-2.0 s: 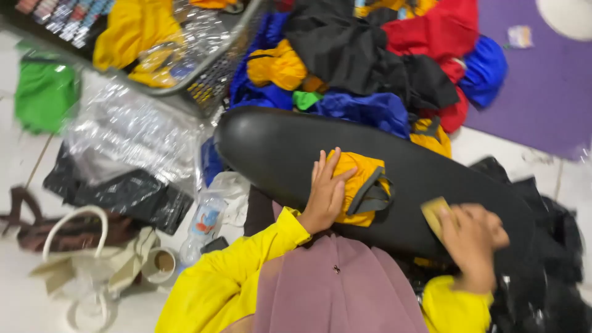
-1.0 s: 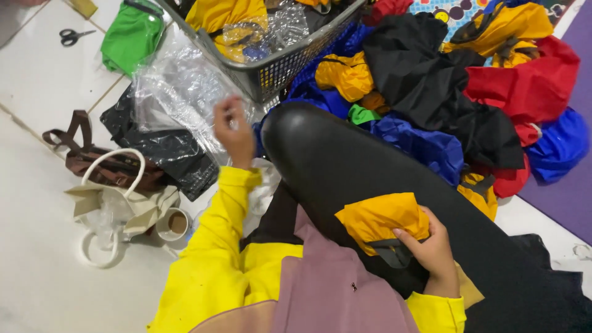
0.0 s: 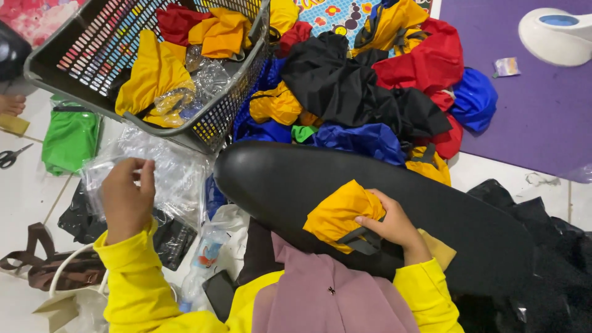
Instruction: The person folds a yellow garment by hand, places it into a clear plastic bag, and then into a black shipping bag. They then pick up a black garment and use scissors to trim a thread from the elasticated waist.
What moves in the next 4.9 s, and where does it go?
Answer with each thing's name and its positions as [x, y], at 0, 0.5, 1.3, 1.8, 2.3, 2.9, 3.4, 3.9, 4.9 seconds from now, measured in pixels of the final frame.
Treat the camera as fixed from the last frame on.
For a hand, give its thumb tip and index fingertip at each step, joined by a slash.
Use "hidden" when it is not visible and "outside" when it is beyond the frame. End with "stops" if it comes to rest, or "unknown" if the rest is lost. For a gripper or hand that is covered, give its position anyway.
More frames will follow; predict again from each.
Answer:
yellow garment with grey trim: [345, 217] [344, 219] [417, 224] [392, 226] [376, 224] [382, 207] [353, 213] [335, 205] [324, 173]
clear plastic bag: [134, 171] [303, 135] [310, 154] [335, 162] [323, 175] [367, 177] [336, 188] [327, 191] [325, 193]
left hand: [149, 163]/[149, 169] [326, 200]/[312, 199] [321, 192]/[323, 188] [362, 204]/[365, 197] [370, 209]/[382, 194] [391, 256]/[406, 242] [321, 211]/[351, 213] [335, 228]/[336, 213] [287, 214]/[314, 221]
right hand: [356, 218]/[358, 194] [356, 224]/[364, 200] [435, 230]/[467, 206] [393, 239]/[426, 222] [369, 235]/[371, 226] [406, 222]/[413, 216] [334, 246]/[330, 239] [335, 249]/[327, 238] [313, 232]/[304, 199]

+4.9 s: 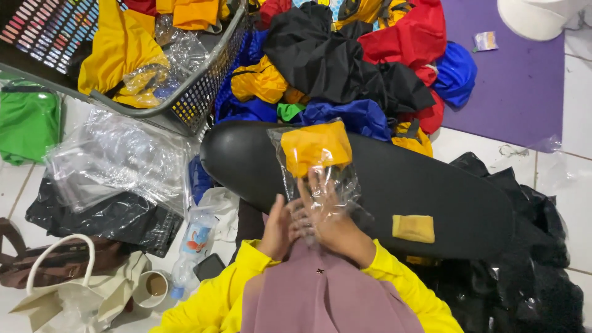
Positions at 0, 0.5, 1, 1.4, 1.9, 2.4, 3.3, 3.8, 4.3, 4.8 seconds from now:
yellow garment with grey trim: [316, 152] [317, 150] [315, 159] [314, 168] [314, 178] [314, 177] [311, 173] [314, 167] [310, 159] [314, 166]
clear plastic bag: [317, 171] [323, 181] [320, 188] [315, 190] [316, 192] [321, 175] [311, 165] [314, 156] stops
left hand: [280, 194]/[306, 200] [294, 207]/[321, 174] [302, 210]/[313, 196] [303, 215]/[304, 202] [281, 198]/[298, 196] [278, 174]/[288, 179] [279, 147]/[265, 132] [342, 189]/[342, 158] [329, 179]/[328, 150] [325, 185]/[316, 138]
right hand: [306, 211]/[297, 179] [347, 228]/[375, 182] [404, 213]/[398, 200] [343, 214]/[332, 204] [353, 205]/[340, 205] [351, 175]/[345, 191] [348, 150]/[349, 166] [346, 154]/[347, 170] [307, 192]/[311, 148] [308, 190]/[319, 152]

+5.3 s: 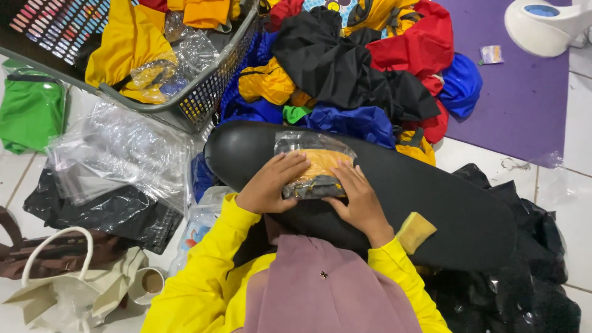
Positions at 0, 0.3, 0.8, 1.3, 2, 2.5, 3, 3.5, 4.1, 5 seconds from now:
yellow garment with grey trim: [318, 170] [341, 200] [339, 188] [331, 199] [353, 224] [349, 227] [331, 192] [329, 191] [327, 194] [392, 196]
clear plastic bag: [316, 165] [341, 194] [341, 186] [332, 196] [352, 226] [349, 231] [330, 193] [329, 192] [328, 194] [392, 196]
black plastic shipping bag: hidden hidden hidden hidden hidden hidden hidden [114, 208] [112, 215] [279, 158]
left hand: [296, 205]/[311, 163] [314, 197]/[314, 182] [317, 191]/[307, 179] [307, 199]/[302, 187] [345, 230]/[345, 192] [344, 230]/[351, 207] [183, 169]/[168, 161] [155, 216]/[155, 216] [151, 224]/[153, 176] [326, 176]/[326, 167]
right hand: [322, 201]/[330, 168] [377, 232]/[358, 184] [357, 210]/[358, 192] [354, 219]/[352, 215] [393, 269]/[429, 222] [346, 233]/[360, 204] [331, 187]/[339, 167] [330, 186]/[339, 166] [329, 189]/[338, 168] [410, 197]/[416, 185]

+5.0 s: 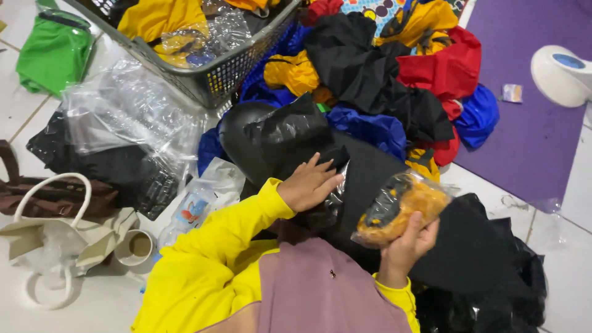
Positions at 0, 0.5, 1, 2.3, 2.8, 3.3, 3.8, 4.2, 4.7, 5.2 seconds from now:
yellow garment with grey trim: [401, 210] [362, 213] [346, 240] [342, 222] [349, 213] hidden hidden hidden hidden hidden
clear plastic bag: [401, 210] [362, 213] [346, 243] [341, 227] [346, 216] hidden hidden hidden hidden hidden
black plastic shipping bag: [298, 153] [292, 140] [322, 154] [339, 159] [336, 165] [337, 175] [337, 179] [333, 184] [336, 193] [337, 184]
left hand: [341, 178]/[340, 171] [322, 183]/[350, 162] [339, 220]/[369, 202] [341, 190]/[347, 185] [340, 189]/[348, 183] [317, 216]/[314, 224] [319, 209]/[335, 202] [298, 190]/[328, 182] [296, 199]/[318, 190] [310, 175]/[307, 185]
right hand: [419, 214]/[426, 204] [363, 216]/[377, 203] [342, 226]/[344, 216] [351, 230]/[357, 217] [334, 237]/[335, 221] [337, 230]/[337, 228] [377, 223]/[358, 211] [360, 223]/[347, 206] [345, 236]/[347, 220] [364, 201]/[363, 226]

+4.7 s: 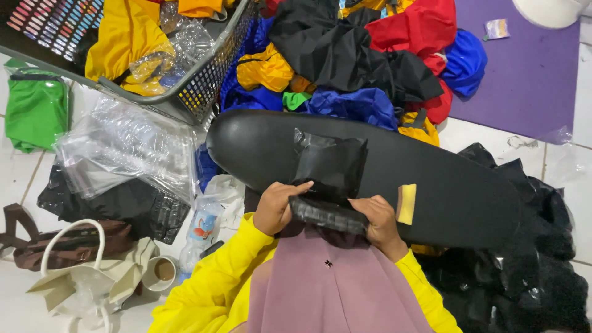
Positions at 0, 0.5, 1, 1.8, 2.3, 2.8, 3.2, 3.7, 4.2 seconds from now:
black plastic shipping bag: [329, 180] [330, 170] [330, 166] [328, 159] [325, 159] [330, 164] [326, 164] [325, 178] [484, 205]
left hand: [292, 196]/[311, 182] [301, 168]/[301, 178] [338, 183]/[345, 155] [338, 180]/[337, 148] [330, 163]/[335, 151] [281, 140]/[287, 118] [314, 169]/[310, 146] [313, 166]/[311, 165] [345, 169]/[351, 159]
right hand: [349, 220]/[348, 203] [361, 180]/[366, 204] [352, 177]/[360, 192] [305, 183]/[317, 141] [307, 180]/[321, 138] [309, 195]/[310, 161] [353, 171]/[352, 159] [342, 191]/[351, 178] [490, 226]/[527, 227]

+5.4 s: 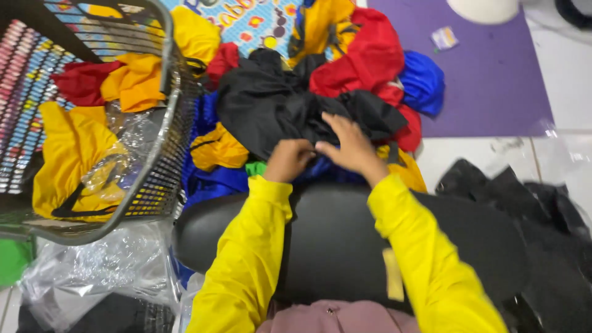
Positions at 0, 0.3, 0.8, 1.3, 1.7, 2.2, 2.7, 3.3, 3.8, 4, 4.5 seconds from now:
black garment with elastic waist: [296, 109] [294, 107] [340, 156] [350, 145] [351, 151] [345, 156] [343, 153] [333, 136] [332, 144] [337, 146] [322, 141]
left hand: [312, 155]/[315, 151] [326, 150]/[326, 144] [359, 254]/[395, 222] [347, 158]/[334, 122] [321, 141]/[331, 137] [332, 159]/[332, 148] [293, 146]/[297, 143] [341, 158]/[351, 143] [269, 118]/[274, 113] [279, 125]/[283, 120] [330, 147]/[328, 137]
right hand: [319, 146]/[322, 114] [330, 148]/[338, 159] [385, 221]/[352, 213] [331, 155]/[317, 155] [352, 139]/[366, 105] [368, 143]/[364, 144] [388, 150]/[393, 145] [341, 140]/[342, 149] [362, 146]/[358, 135] [384, 142]/[377, 139] [349, 145]/[348, 136]

